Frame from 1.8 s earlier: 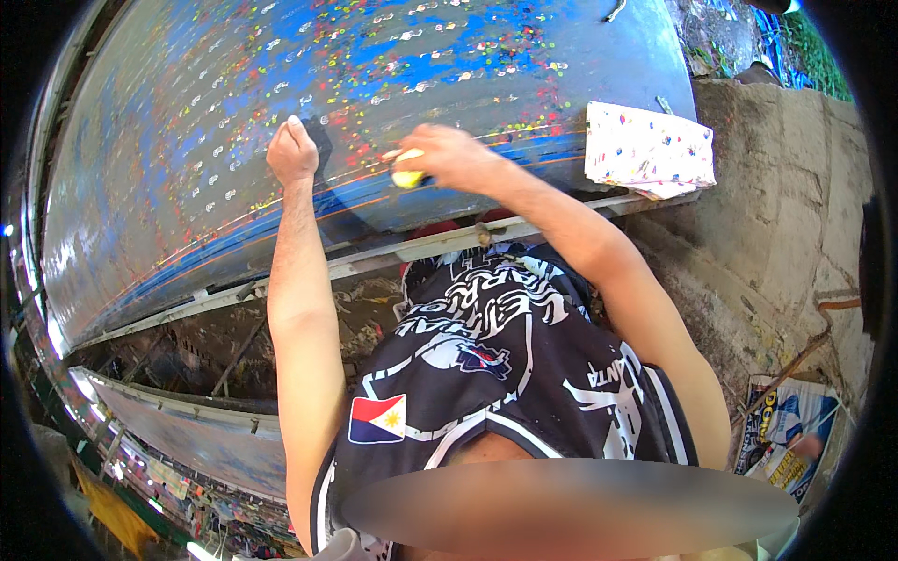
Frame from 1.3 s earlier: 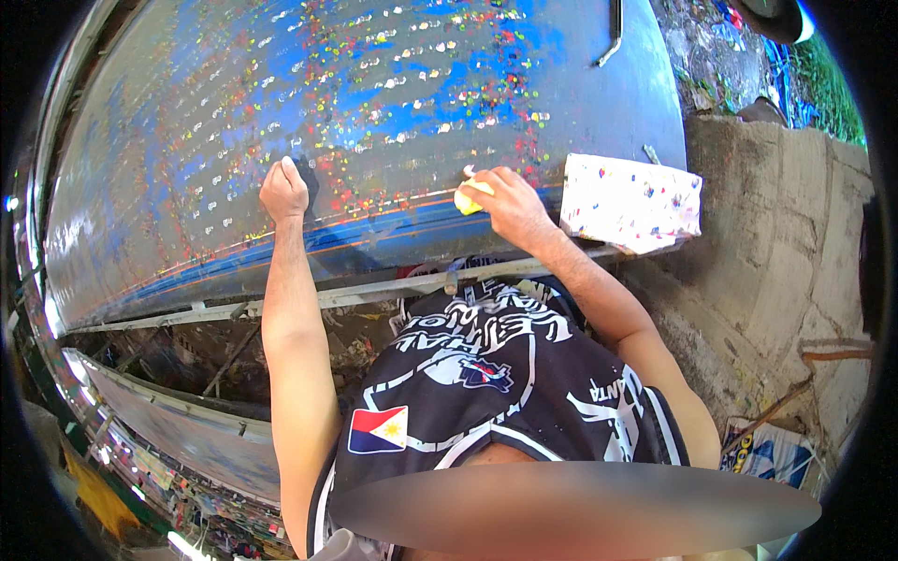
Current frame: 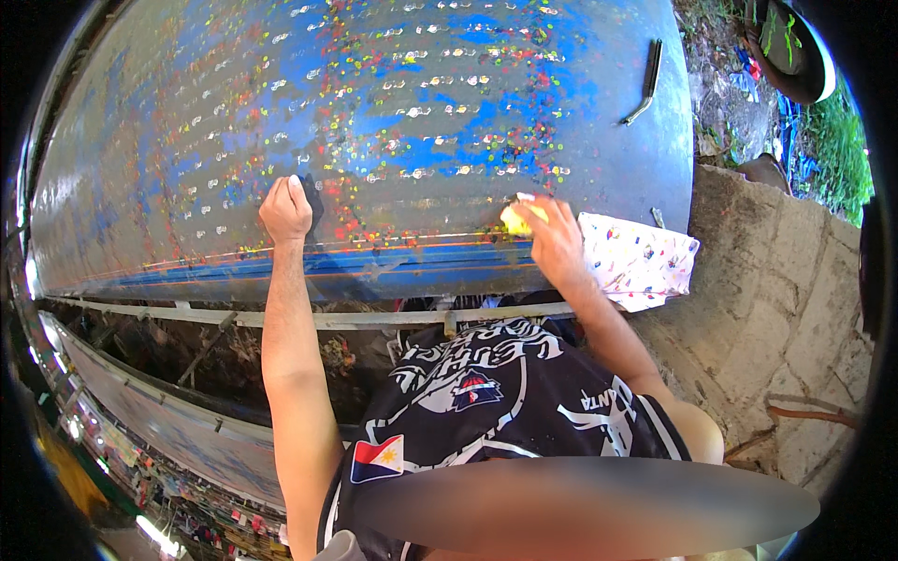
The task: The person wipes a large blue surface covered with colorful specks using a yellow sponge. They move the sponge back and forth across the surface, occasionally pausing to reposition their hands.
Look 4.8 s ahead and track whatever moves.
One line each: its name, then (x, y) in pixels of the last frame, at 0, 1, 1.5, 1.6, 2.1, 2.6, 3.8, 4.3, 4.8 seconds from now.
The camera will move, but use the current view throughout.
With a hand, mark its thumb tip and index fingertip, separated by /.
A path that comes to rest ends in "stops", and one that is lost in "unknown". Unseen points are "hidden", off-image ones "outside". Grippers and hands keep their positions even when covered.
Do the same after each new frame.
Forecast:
yellow paint-stained sponge: (519, 217) (330, 132) (546, 151) (502, 188) (587, 297) (666, 337) (723, 208) (722, 50) outside
left hand: (292, 177)/(295, 186) (299, 170)/(301, 178) (300, 159)/(302, 164) (301, 157)/(302, 161) (298, 159)/(299, 168) (602, 286)/(584, 293) (597, 267)/(587, 283) (628, 221)/(634, 219) outside/(703, 18)
right hand: (540, 230)/(517, 205) (350, 141)/(328, 122) (550, 163)/(553, 139) (518, 202)/(511, 179) (582, 303)/(595, 285) (662, 342)/(670, 325) (740, 212)/(714, 188) (739, 52)/(705, 30) outside

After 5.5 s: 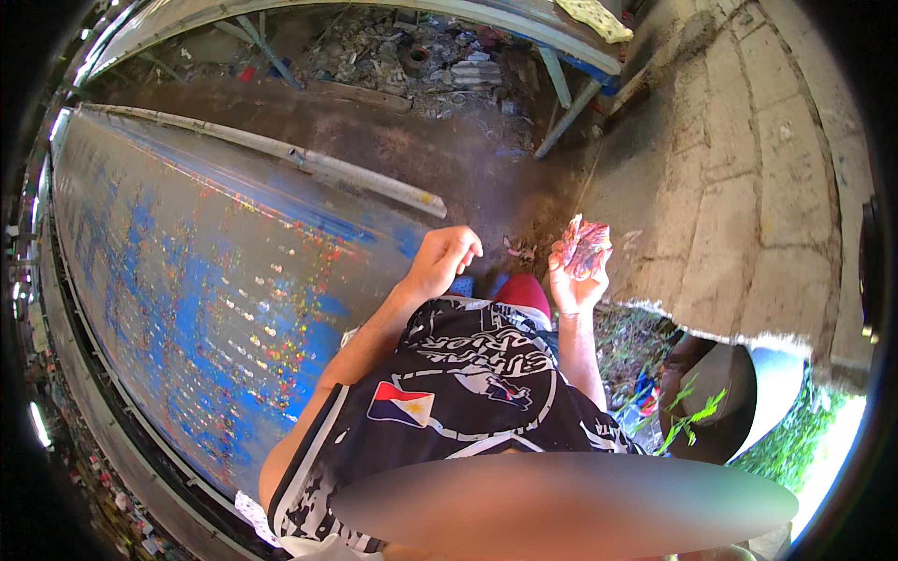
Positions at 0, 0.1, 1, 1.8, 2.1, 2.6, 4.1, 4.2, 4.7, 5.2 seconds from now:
yellow paint-stained sponge: (584, 248) (579, 219) (389, 80) (238, 195) (254, 203) (237, 251) (322, 229) (350, 237) (294, 382) (331, 268)
left hand: (464, 232)/(475, 258) (471, 218)/(479, 245) (385, 143)/(414, 145) (320, 196)/(334, 194) (329, 214)/(346, 204) (341, 210)/(357, 196) (361, 245)/(367, 225) (361, 270)/(367, 251) (351, 304)/(366, 290) (348, 307)/(365, 293)
right hand: (610, 253)/(586, 220) (603, 225)/(579, 193) (395, 64)/(375, 78) (241, 184)/(226, 201) (255, 197)/(254, 210) (239, 242)/(233, 258) (308, 220)/(317, 236) (342, 226)/(352, 241) (287, 385)/(294, 389) (321, 257)/(332, 274)

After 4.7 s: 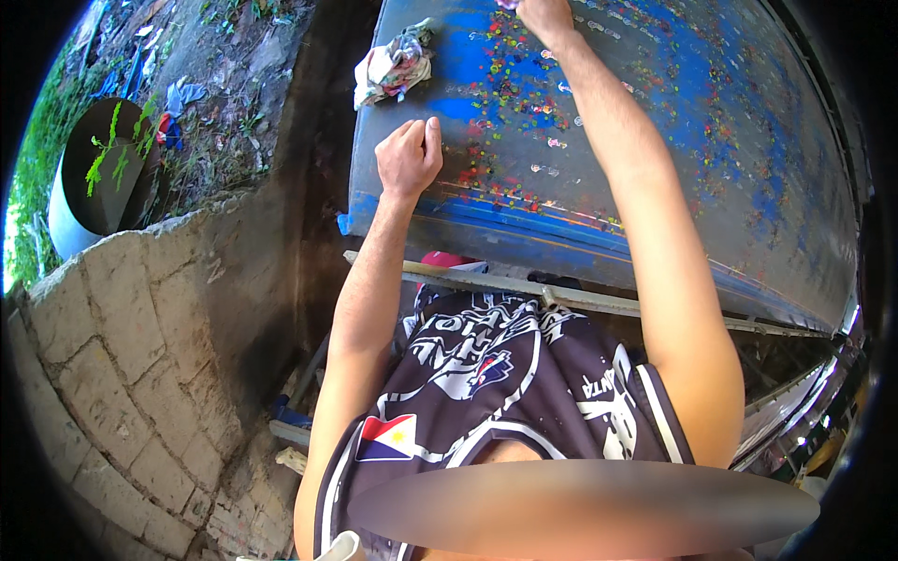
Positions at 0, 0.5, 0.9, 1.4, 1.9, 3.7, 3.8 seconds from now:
yellow paint-stained sponge: (509, 3) (480, 160) outside outside outside (630, 45) (626, 35)
left hand: (434, 121)/(422, 144) (435, 117)/(422, 140) (430, 121)/(418, 145) (418, 120)/(409, 146) (432, 127)/(414, 149) (408, 116)/(403, 137) (407, 118)/(401, 140)
right hand: outside (500, 170)/(475, 153) outside outside outside (638, 61)/(628, 51) (632, 43)/(627, 42)

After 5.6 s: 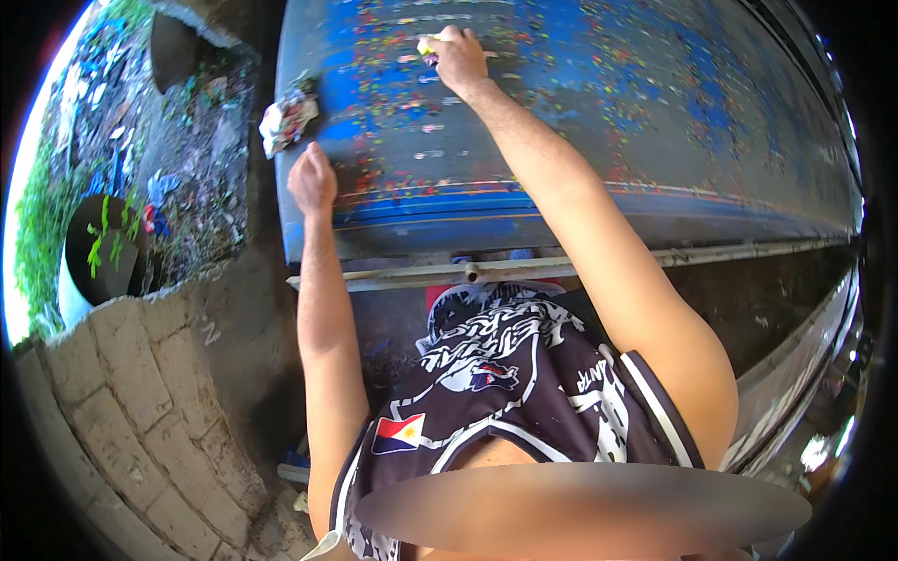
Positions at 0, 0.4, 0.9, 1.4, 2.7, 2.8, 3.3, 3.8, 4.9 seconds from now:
yellow paint-stained sponge: (429, 50) (590, 100) (606, 149) (572, 2) (594, 167) (580, 190) (678, 180) (626, 177) hidden
left hand: (313, 145)/(322, 161) (305, 142)/(308, 161) (546, 101)/(532, 126) (592, 118)/(574, 137) (572, 97)/(573, 125) (571, 96)/(571, 124) (586, 101)/(577, 127) (570, 99)/(564, 126) (577, 109)/(556, 129)
right hand: (441, 57)/(424, 44) (601, 111)/(586, 92) (615, 157)/(601, 147) outside (606, 174)/(589, 166) (590, 194)/(573, 189) (677, 190)/(673, 172) (637, 184)/(623, 173) (659, 31)/(660, 29)

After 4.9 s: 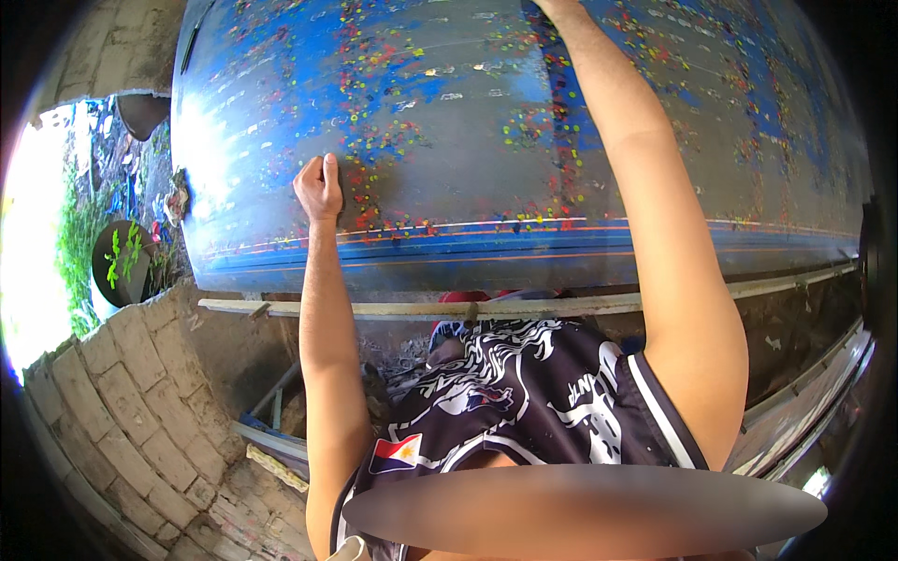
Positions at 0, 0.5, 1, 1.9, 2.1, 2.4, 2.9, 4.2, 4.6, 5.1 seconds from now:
yellow paint-stained sponge: hidden (353, 15) (414, 42) (551, 135) (525, 47) (350, 90) (549, 135) (754, 212) (642, 239) (745, 210)
left hand: (331, 152)/(323, 176) (337, 155)/(327, 180) (336, 151)/(327, 176) (338, 146)/(336, 166) (339, 147)/(338, 166) (322, 153)/(331, 174) (313, 154)/(331, 178) (390, 133)/(398, 168) (605, 166)/(589, 201) (595, 207)/(579, 230)
right hand: outside (356, 12)/(353, 13) outside (567, 145)/(544, 128) (533, 56)/(514, 32) (358, 98)/(342, 90) (558, 146)/(540, 123) (754, 219)/(747, 202) (647, 247)/(636, 243) (752, 219)/(741, 206)

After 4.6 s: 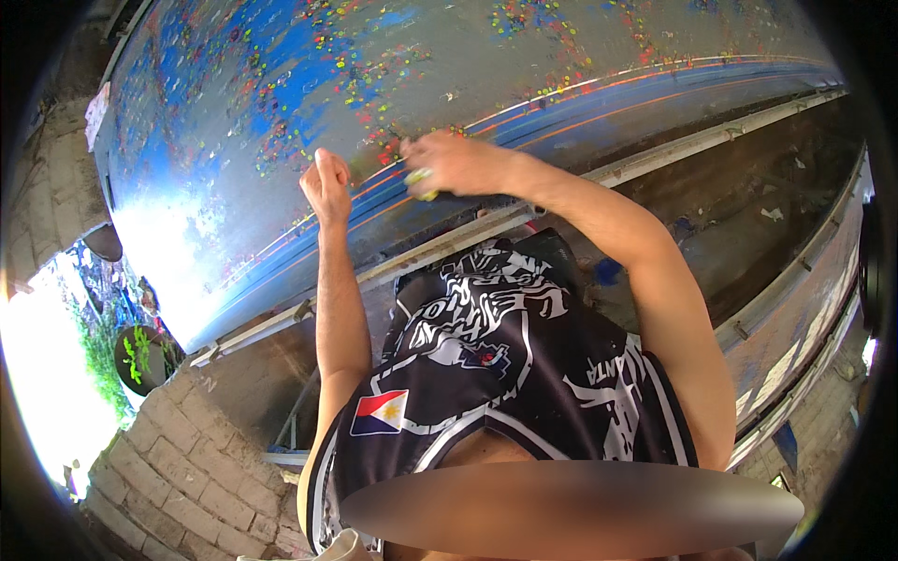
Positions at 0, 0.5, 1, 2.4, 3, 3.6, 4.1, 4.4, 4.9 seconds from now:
yellow paint-stained sponge: (421, 181) (585, 76) (426, 159) hidden (347, 90) (404, 174) (583, 72) (564, 59) outside
left hand: (318, 150)/(339, 181) (343, 183)/(352, 207) (349, 187)/(363, 211) (374, 184)/(369, 204) (365, 178)/(368, 195) (351, 175)/(364, 188) (347, 173)/(364, 187) (353, 180)/(362, 193) (358, 173)/(358, 197)
right hand: (432, 186)/(416, 189) (604, 81)/(574, 75) (439, 157)/(417, 158) outside (363, 87)/(343, 90) (418, 173)/(400, 175) (587, 83)/(579, 62) (569, 70)/(559, 49) outside

